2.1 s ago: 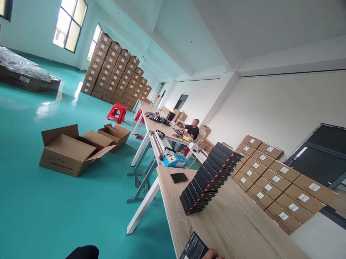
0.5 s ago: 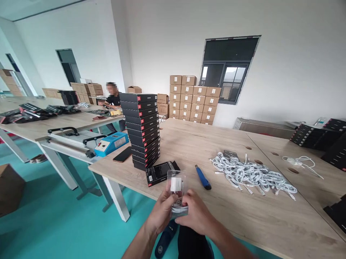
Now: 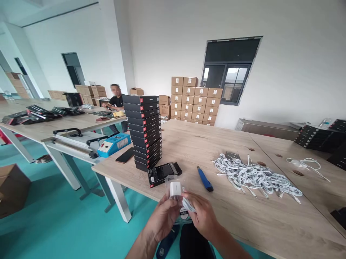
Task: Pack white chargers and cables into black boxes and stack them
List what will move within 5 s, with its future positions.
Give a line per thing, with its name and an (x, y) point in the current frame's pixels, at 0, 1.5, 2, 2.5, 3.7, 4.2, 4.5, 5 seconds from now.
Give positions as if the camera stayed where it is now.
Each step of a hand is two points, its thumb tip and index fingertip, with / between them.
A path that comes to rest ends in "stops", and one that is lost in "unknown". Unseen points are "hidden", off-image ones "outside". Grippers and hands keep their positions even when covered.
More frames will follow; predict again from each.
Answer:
black retail box with window: (163, 173) (163, 173) (168, 183) (159, 193) (183, 178) (180, 173) stops
white charger in clear tray: (175, 193) (203, 202) (197, 192) (191, 183) (185, 165) (179, 172) stops
left hand: (181, 201)/(181, 189) (186, 178)/(184, 175) (178, 198)/(180, 173) (170, 208)/(173, 173) (184, 170)/(174, 158) (178, 159)/(172, 159) (174, 163)/(176, 163) (174, 163)/(179, 162)
right hand: (189, 204)/(181, 196) (212, 189)/(206, 186) unknown

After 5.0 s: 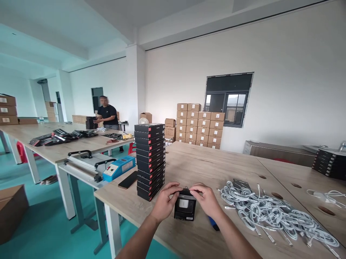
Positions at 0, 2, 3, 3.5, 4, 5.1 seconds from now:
black retail box with window: (185, 205) (155, 123) (150, 123) stops
blue utility knife: (214, 223) (204, 211) (211, 218) (210, 215) (210, 212) (188, 232)
black retail box with window: (241, 186) (241, 186) (239, 168) (182, 213) (169, 208) (171, 212)
left hand: (178, 192)/(183, 191) (165, 133)/(157, 121) (185, 223)/(184, 206) (172, 207)/(190, 203) (159, 193)/(173, 199) (162, 194)/(175, 203)
right hand: (190, 190)/(188, 191) (208, 225)/(203, 226) (234, 164)/(245, 159) (191, 239)/(206, 207) (212, 216)/(213, 216) (190, 240)/(189, 227)

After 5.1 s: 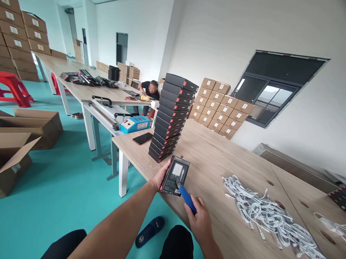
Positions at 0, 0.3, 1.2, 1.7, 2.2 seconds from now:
blue utility knife: (187, 197) (190, 191) (190, 203) (149, 201) (183, 174)
black retail box with window: (175, 176) (178, 179) (161, 171) (135, 166) (148, 185)
left hand: (170, 159)/(180, 170) (174, 161)/(183, 172) (158, 165)/(164, 165) (145, 173)/(143, 160) (146, 176)/(155, 173)
right hand: (187, 203)/(188, 193) (189, 197)/(190, 190) (187, 209)/(187, 200) (144, 211)/(146, 209) (184, 177)/(186, 183)

